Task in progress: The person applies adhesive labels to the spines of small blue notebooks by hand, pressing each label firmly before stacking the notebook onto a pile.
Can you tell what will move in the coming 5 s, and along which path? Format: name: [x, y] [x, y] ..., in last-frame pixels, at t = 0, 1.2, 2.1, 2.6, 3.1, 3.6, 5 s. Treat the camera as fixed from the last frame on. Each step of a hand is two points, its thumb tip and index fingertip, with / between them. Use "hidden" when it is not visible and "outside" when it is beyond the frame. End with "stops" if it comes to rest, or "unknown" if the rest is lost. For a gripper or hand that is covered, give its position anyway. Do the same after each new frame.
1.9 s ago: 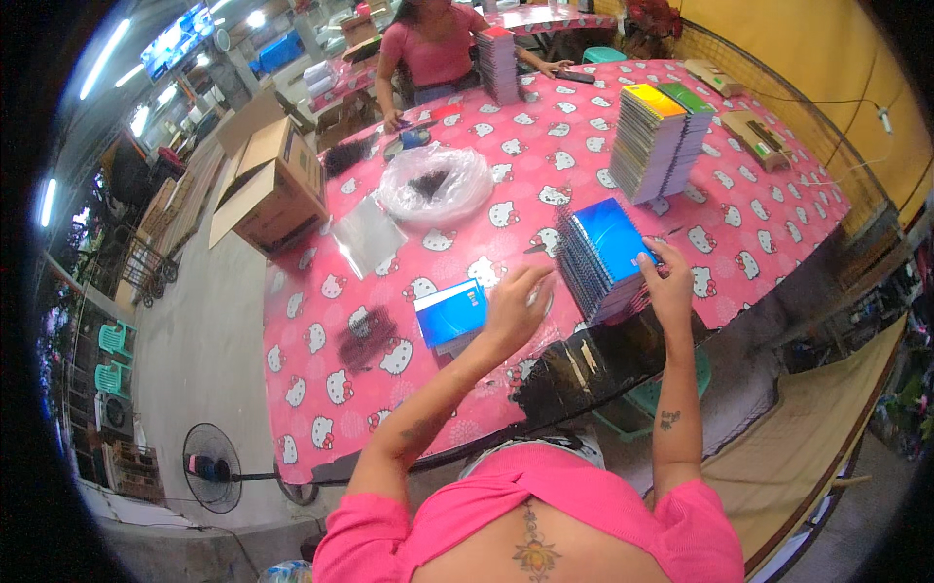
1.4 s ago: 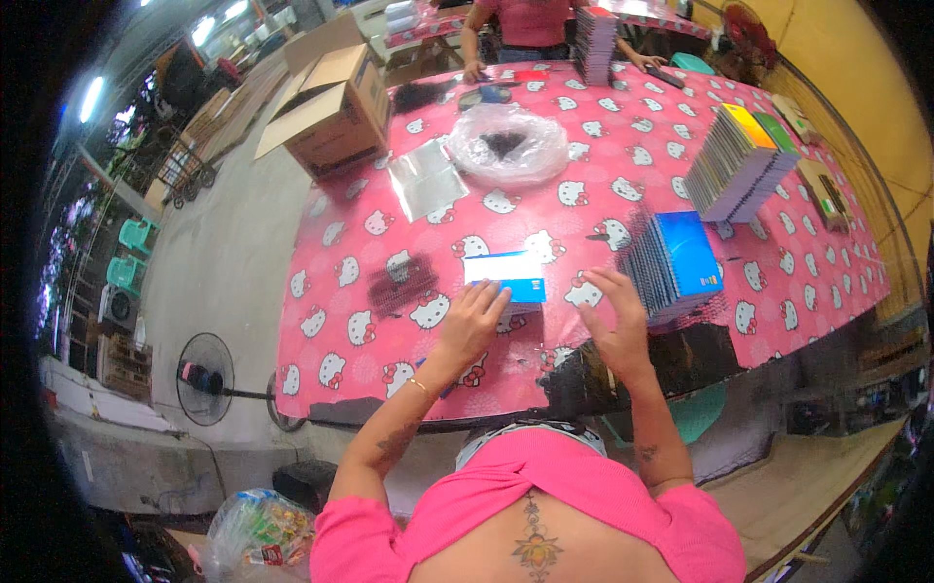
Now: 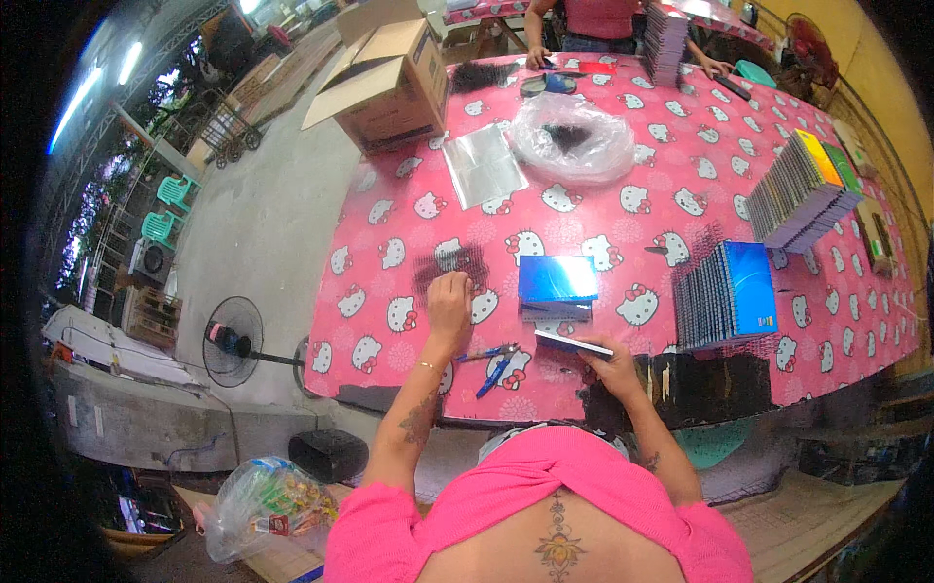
small blue notebook: [574, 345] [582, 353] [586, 348] [591, 341] [589, 328] [605, 330] [580, 352]
black spiral binding coil: [451, 280] [530, 330] [552, 318] [529, 297] [550, 294] [582, 311] hidden
left hand: [470, 284]/[466, 274] [538, 343]/[541, 327] [564, 328]/[539, 271] [571, 368]/[570, 310] [581, 385]/[587, 324] [608, 369]/[604, 293] [565, 351]/[565, 327]
right hand: [580, 354]/[577, 341] [594, 360]/[589, 345] [589, 351]/[588, 333] [593, 345]/[591, 326] [595, 339]/[596, 308] [592, 346]/[604, 295] [589, 350]/[585, 334]

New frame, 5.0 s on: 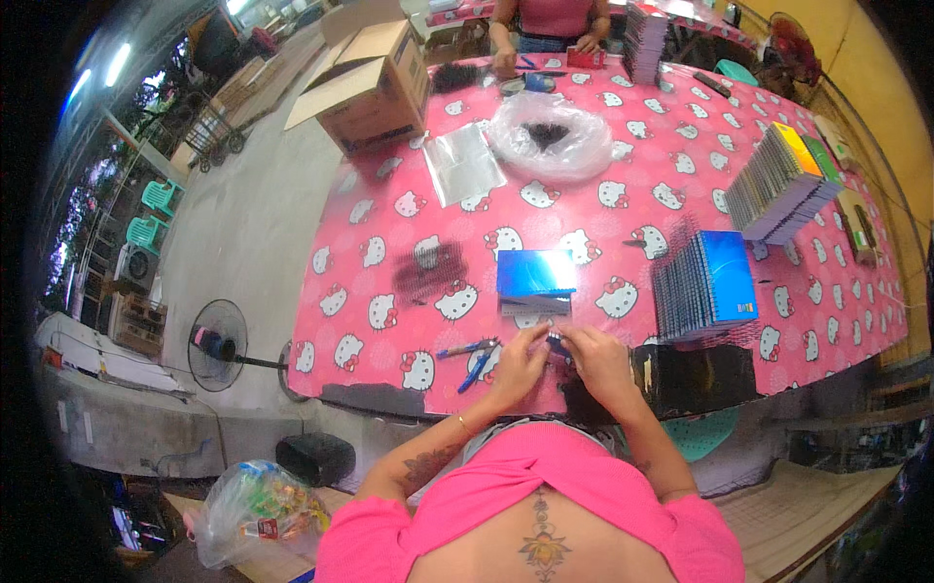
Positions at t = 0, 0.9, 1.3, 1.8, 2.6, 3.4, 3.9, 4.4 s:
small blue notebook: [559, 347] [557, 342] [567, 339] [730, 270] stops
small blue notebook: [536, 273] [536, 273] [536, 273] [536, 273] [542, 267] [559, 349] stops
blue-handled pliers: [476, 370] [535, 346] [486, 346] hidden hidden [484, 358] stops
black spiral binding coil: hidden hidden [563, 327] [705, 273] stops
black spiral binding coil: hidden hidden hidden hidden hidden [435, 278] [505, 323] [513, 326]
left hand: [544, 346]/[543, 323] [527, 351]/[529, 344] [488, 357]/[485, 334] [532, 339]/[530, 307] [524, 309]/[537, 289] [450, 292]/[449, 275] [519, 333]/[518, 322] [520, 339]/[523, 319]
right hand: [568, 345]/[563, 329] [557, 337]/[562, 328] [579, 348]/[581, 330] [755, 271]/[766, 253] [627, 321]/[637, 293] [563, 355]/[563, 344] stops

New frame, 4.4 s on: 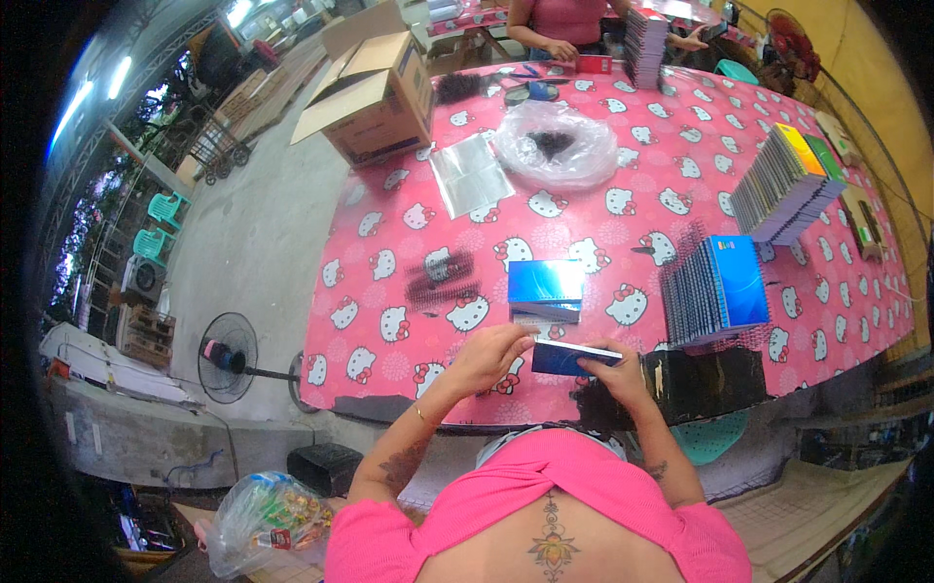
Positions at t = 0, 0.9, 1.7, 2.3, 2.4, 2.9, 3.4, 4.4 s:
small blue notebook: [574, 359] [581, 352] [577, 345] [571, 342] [585, 343] [573, 335] [568, 326] [589, 379]
black spiral binding coil: [525, 337] [525, 314] [517, 311] [534, 319] [534, 318] [536, 315] [564, 309] hidden
left hand: [533, 349]/[535, 330] [561, 367]/[541, 312] [564, 391]/[558, 330] [581, 400]/[578, 335] [583, 363]/[569, 297] [589, 387]/[583, 317] [603, 395]/[597, 322] [578, 353]/[579, 333]
right hand: [581, 363]/[580, 351] [579, 350]/[581, 336] [576, 352]/[577, 333] [574, 355]/[571, 331] [570, 352]/[567, 328] [574, 350]/[569, 319] [581, 337]/[597, 283] [607, 350]/[598, 330]

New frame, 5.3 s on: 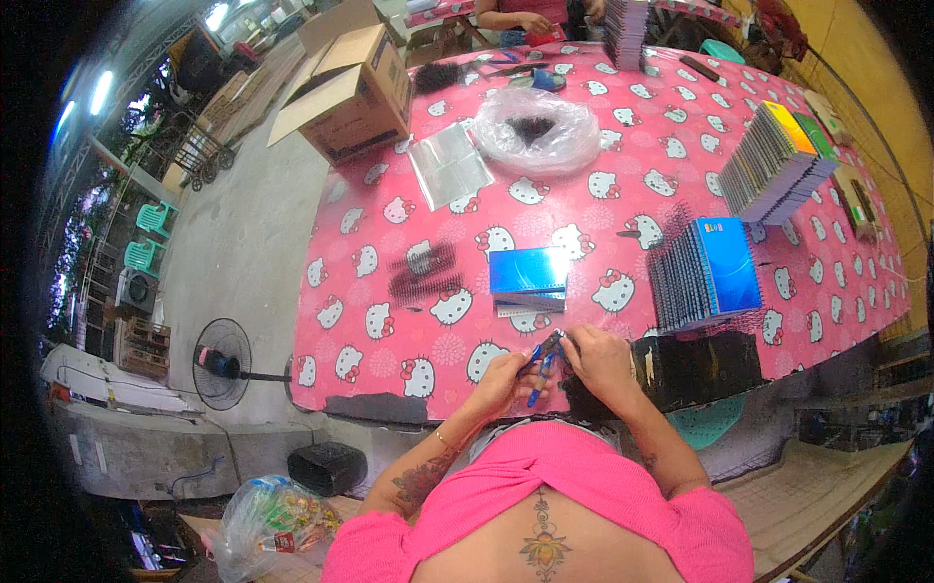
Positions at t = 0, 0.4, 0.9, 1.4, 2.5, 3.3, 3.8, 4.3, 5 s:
small blue notebook: [563, 354] [565, 349] [637, 330] [730, 266] stops
small blue notebook: [527, 270] [527, 270] [527, 270] [527, 270] [532, 275] [566, 348] stops
blue-handled pliers: [543, 361] [485, 345] hidden hidden [485, 364] [485, 364] [485, 364] hidden hidden
black spiral binding coil: hidden [564, 337] [638, 316] [704, 263] stops
black spiral binding coil: hidden hidden hidden hidden hidden hidden [425, 275] [513, 316] [519, 324]
left hand: [532, 355]/[544, 356] [500, 359]/[501, 334] [605, 332]/[620, 306] [717, 281]/[713, 261] [528, 305]/[544, 288] [532, 350]/[538, 325] [446, 281]/[443, 265] [520, 331]/[521, 316] [524, 336]/[526, 321]
right hand: [565, 341]/[575, 339] [563, 349]/[571, 338] [674, 337]/[687, 310] [753, 300]/[756, 284] [592, 331]/[594, 316] [567, 354]/[567, 341] [572, 349]/[568, 338] stops

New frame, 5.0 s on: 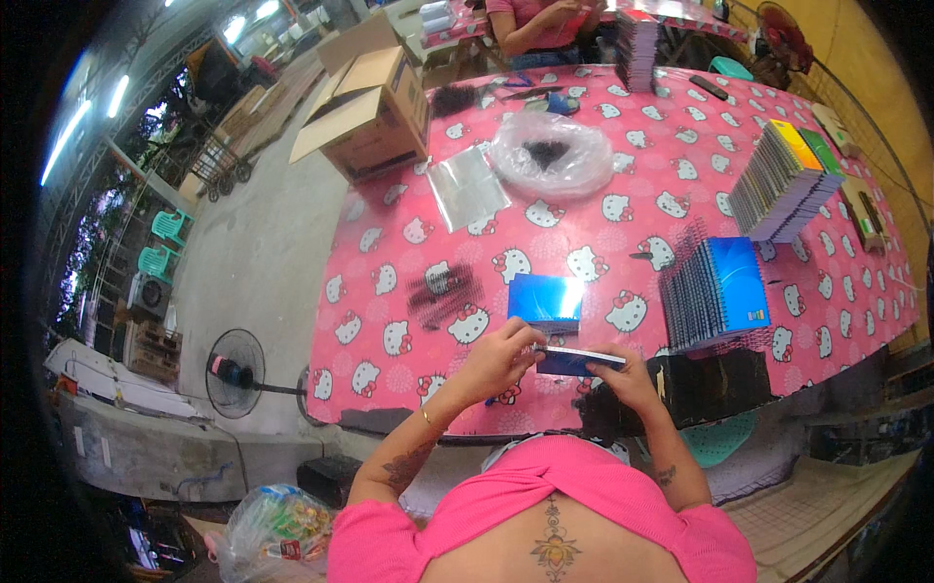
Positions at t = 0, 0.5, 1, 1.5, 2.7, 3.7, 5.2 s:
small blue notebook: [578, 361] [577, 362] [587, 350] [592, 352] [583, 330] [590, 360] [579, 381]
black spiral binding coil: [533, 344] [530, 336] [524, 316] [513, 308] [570, 313] hidden [585, 368]
left hand: [538, 355]/[540, 341] [549, 351]/[543, 317] [564, 382]/[555, 330] [570, 365]/[564, 306] [610, 396]/[610, 331] [508, 372]/[507, 352] [573, 368]/[578, 356]
right hand: [589, 367]/[584, 355] [589, 365]/[586, 353] [595, 352]/[592, 335] [587, 356]/[583, 334] [589, 346]/[612, 287] [592, 359]/[599, 349] [580, 376]/[594, 359]

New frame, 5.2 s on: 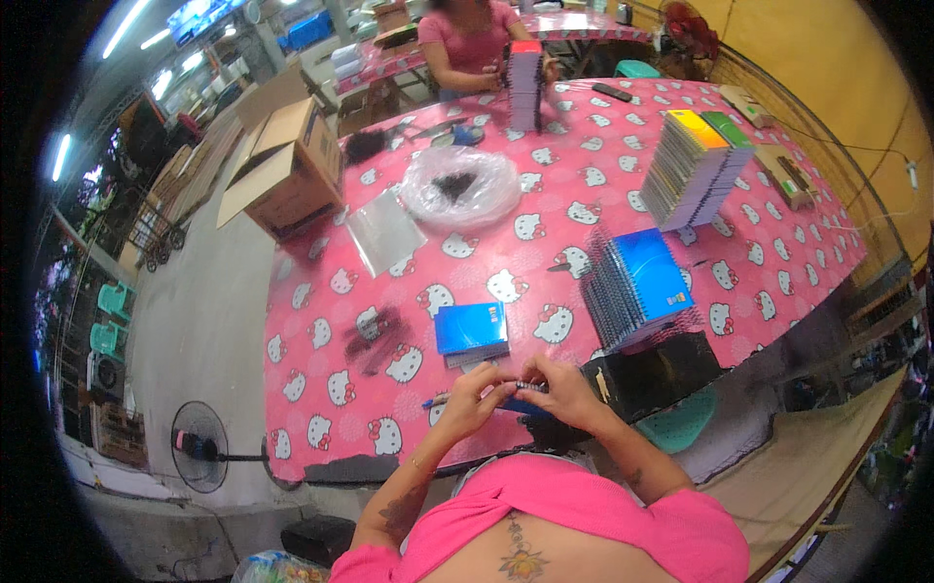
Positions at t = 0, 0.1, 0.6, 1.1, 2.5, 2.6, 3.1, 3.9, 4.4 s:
small blue notebook: [521, 398] [524, 395] [660, 274] [648, 270] [660, 268] stops
small blue notebook: [471, 328] [471, 328] [471, 328] [473, 327] [522, 376] [519, 375] [518, 371] [525, 379] [518, 388]
black spiral binding coil: [525, 385] [527, 384] [633, 283] [627, 277] [637, 276] stops
black spiral binding coil: hidden hidden hidden hidden [389, 348] [462, 363] [469, 367] stops
left hand: [510, 386]/[513, 375] [512, 383]/[514, 373] [502, 347]/[499, 315] [481, 356]/[478, 336] [419, 341]/[412, 330] [460, 369]/[456, 359] [470, 375]/[469, 369] [479, 381]/[479, 360] [470, 376]/[471, 359]
right hand: [518, 393]/[529, 375] [526, 396]/[533, 376] [682, 270]/[689, 243] [668, 259]/[683, 243] [531, 379]/[527, 368] [530, 378]/[525, 367] [529, 377]/[526, 367] [537, 381]/[533, 369] [531, 382]/[531, 373]

